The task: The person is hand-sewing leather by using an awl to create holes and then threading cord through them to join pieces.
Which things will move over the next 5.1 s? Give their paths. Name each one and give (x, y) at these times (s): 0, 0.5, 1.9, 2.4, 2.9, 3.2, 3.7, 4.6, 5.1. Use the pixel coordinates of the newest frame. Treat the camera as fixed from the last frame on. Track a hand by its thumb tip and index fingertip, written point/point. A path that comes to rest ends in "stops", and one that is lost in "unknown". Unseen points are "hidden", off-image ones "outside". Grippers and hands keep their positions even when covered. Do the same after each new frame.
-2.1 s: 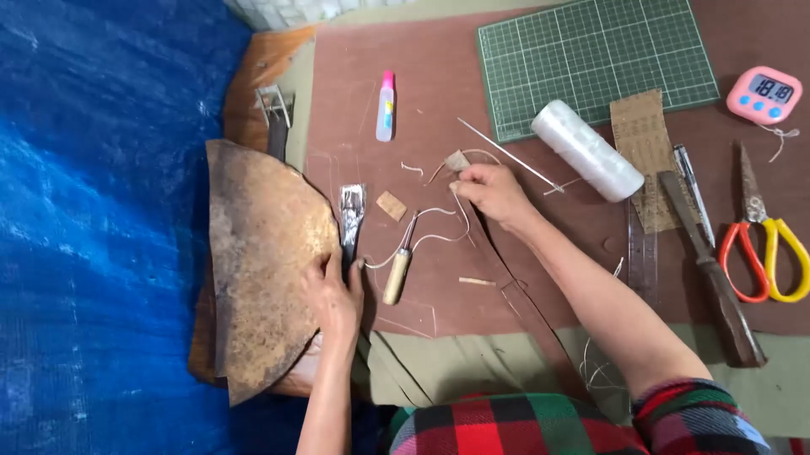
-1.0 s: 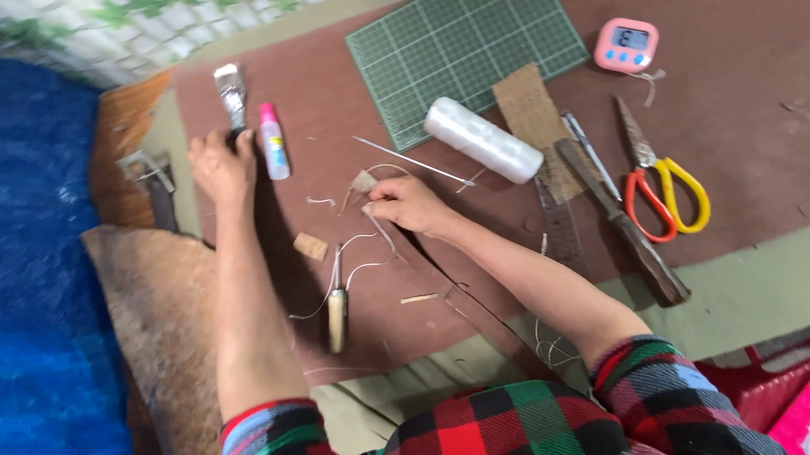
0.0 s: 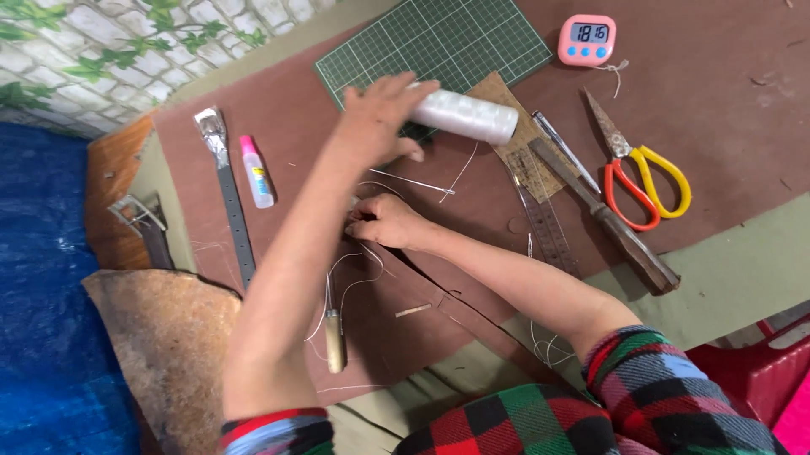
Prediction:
small tan leather scrap: hidden hidden hidden (108, 182) (6, 222) (254, 242) (381, 260) (389, 266) (382, 262)
brown leather strap: (458, 310) (450, 307) (450, 311) (452, 313) (458, 313) (459, 310) (479, 321) (505, 306) (501, 305)
left hand: (415, 158)/(433, 84) (443, 141)/(459, 89) (107, 194)/(115, 196) (104, 178)/(107, 182) outside (249, 246)/(242, 232) (375, 267)/(370, 253) (385, 269)/(379, 257) (377, 266)/(370, 256)
right hand: (351, 231)/(363, 233) (366, 217)/(379, 215) (344, 236)/(358, 240) (346, 239)/(355, 242) (349, 237)/(356, 242) (353, 232)/(353, 230) (356, 231)/(356, 228) (380, 221)/(385, 214) (376, 223)/(381, 208)

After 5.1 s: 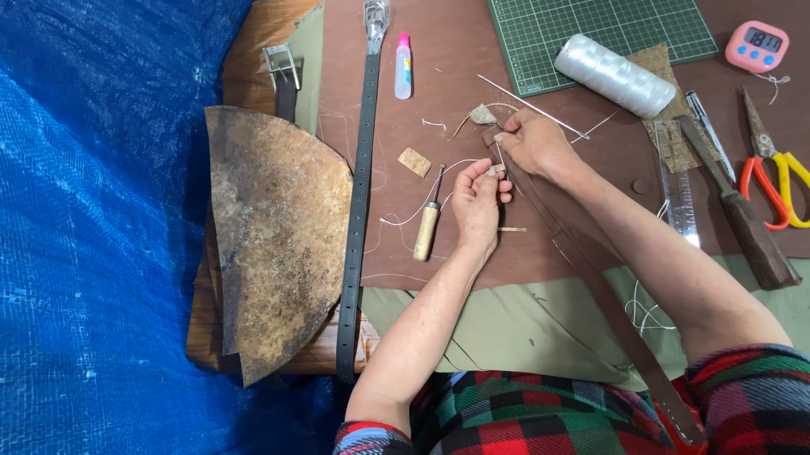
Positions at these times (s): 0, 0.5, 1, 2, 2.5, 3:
small tan leather scrap: (497, 171) (496, 171) (462, 167) (427, 295) (446, 303) (446, 303)
left hand: (492, 172)/(488, 162) (490, 173)/(485, 162) (460, 177)/(451, 156) (425, 299)/(423, 285) (443, 305)/(444, 292) (443, 304)/(445, 293)
right hand: (499, 140)/(505, 132) (585, 160)/(583, 154) (716, 208)/(713, 209) (696, 258)/(694, 256) (658, 258)/(658, 253) (651, 251)/(649, 245)

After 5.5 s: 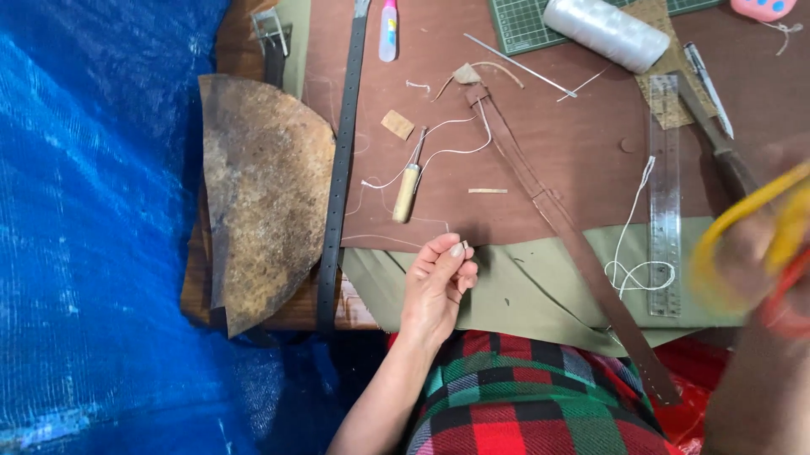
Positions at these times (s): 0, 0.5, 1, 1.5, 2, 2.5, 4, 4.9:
small tan leather scrap: (463, 245) (470, 257) (488, 260) (488, 261) (489, 258) (491, 232) (497, 111) (486, 108)
scissors with red and yellow handles: (766, 240) (534, 317) (537, 317) (538, 317) (536, 315) (543, 299) (540, 170) (551, 163)
left hand: (460, 249)/(456, 238) (468, 262)/(461, 246) (486, 269)/(481, 248) (489, 272)/(482, 249) (487, 266)/(482, 247) (489, 242)/(484, 219) (493, 120)/(492, 99) (484, 112)/(480, 102)
right hand: (779, 238)/(777, 168) (534, 343)/(507, 289) (546, 347)/(508, 298) (541, 348)/(513, 293) (544, 344)/(513, 292) (532, 318)/(515, 271) (540, 221)/(515, 181) (536, 204)/(533, 168)

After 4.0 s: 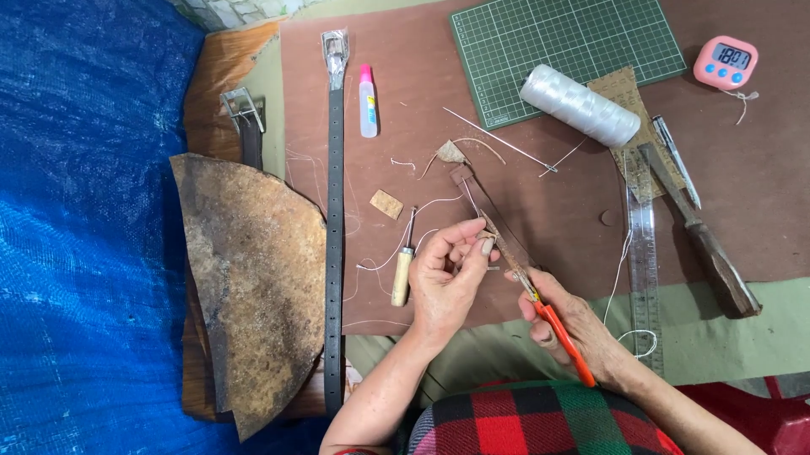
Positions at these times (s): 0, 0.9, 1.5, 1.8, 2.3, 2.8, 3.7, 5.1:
small tan leather scrap: (487, 236) (476, 229) (487, 231) (489, 233) (487, 233) (487, 232) (470, 231) (477, 232)
scissors with red and yellow handles: (533, 296) (543, 285) (529, 292) (527, 292) (525, 292) (524, 290) (529, 282) (517, 290)
left hand: (484, 245)/(481, 224) (474, 235)/(469, 221) (485, 243)/(482, 234) (489, 244)/(486, 236) (488, 246)/(485, 238) (486, 244)/(483, 236) (468, 238)/(471, 218) (472, 243)/(467, 229)
right hand: (533, 321)/(505, 275) (528, 304)/(520, 258) (516, 308)/(501, 268) (514, 308)/(500, 267) (517, 310)/(499, 269) (523, 312)/(498, 272) (535, 304)/(504, 266) (511, 311)/(492, 272)

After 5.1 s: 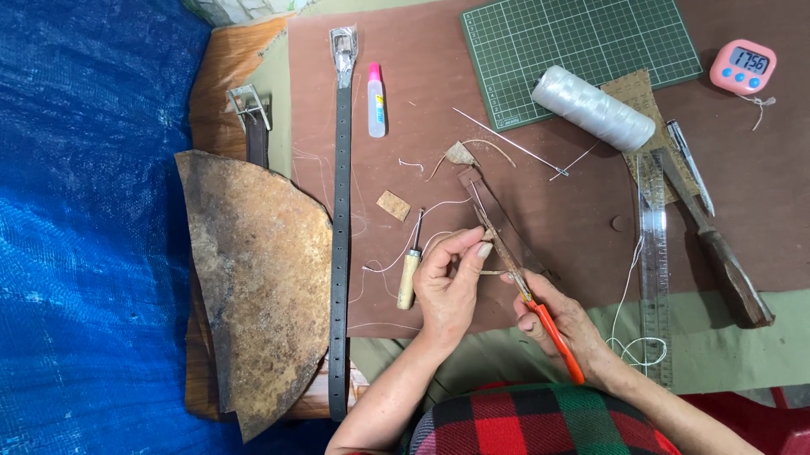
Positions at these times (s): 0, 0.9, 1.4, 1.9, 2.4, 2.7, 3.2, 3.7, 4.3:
left hand: (483, 247)/(479, 233) (474, 244)/(477, 248) (474, 243)/(475, 247) (478, 240)/(479, 245) (479, 242)/(480, 242) (478, 242)/(480, 243) (479, 242)/(481, 244) (480, 243)/(483, 247) (484, 248)/(486, 252)
right hand: (522, 318)/(501, 277) (522, 323)/(497, 278) (518, 323)/(497, 281) (513, 311)/(497, 277) (518, 312)/(497, 280) (523, 314)/(498, 279) (518, 315)/(499, 280) (510, 322)/(503, 285) (509, 319)/(506, 299)

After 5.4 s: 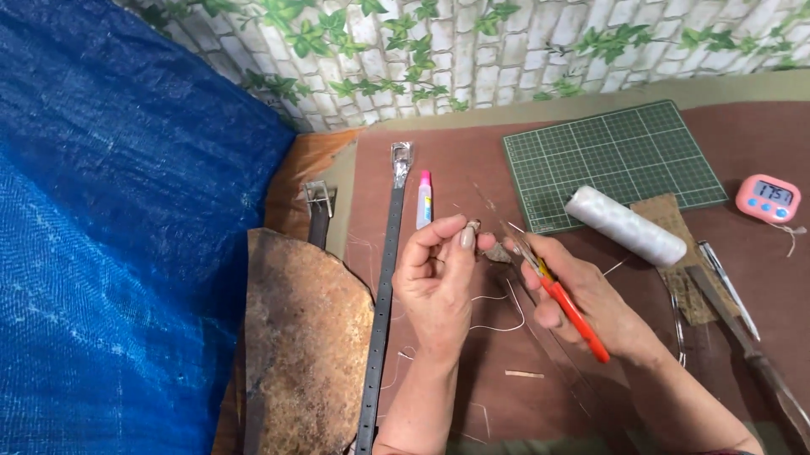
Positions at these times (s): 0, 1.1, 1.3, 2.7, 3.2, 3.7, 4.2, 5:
small tan leather scrap: (473, 226) (468, 229) (469, 228) (466, 228) (464, 228) (454, 225) (466, 232) (466, 226)
scissors with red and yellow handles: (543, 269) (525, 284) (525, 284) (523, 285) (524, 288) (526, 284) (522, 293) (518, 290)
right hand: (530, 317)/(515, 268) (527, 322)/(488, 259) (527, 317)/(483, 262) (504, 324)/(497, 262) (496, 319)/(494, 262) (519, 314)/(499, 256) (506, 317)/(492, 266) (512, 317)/(490, 270)

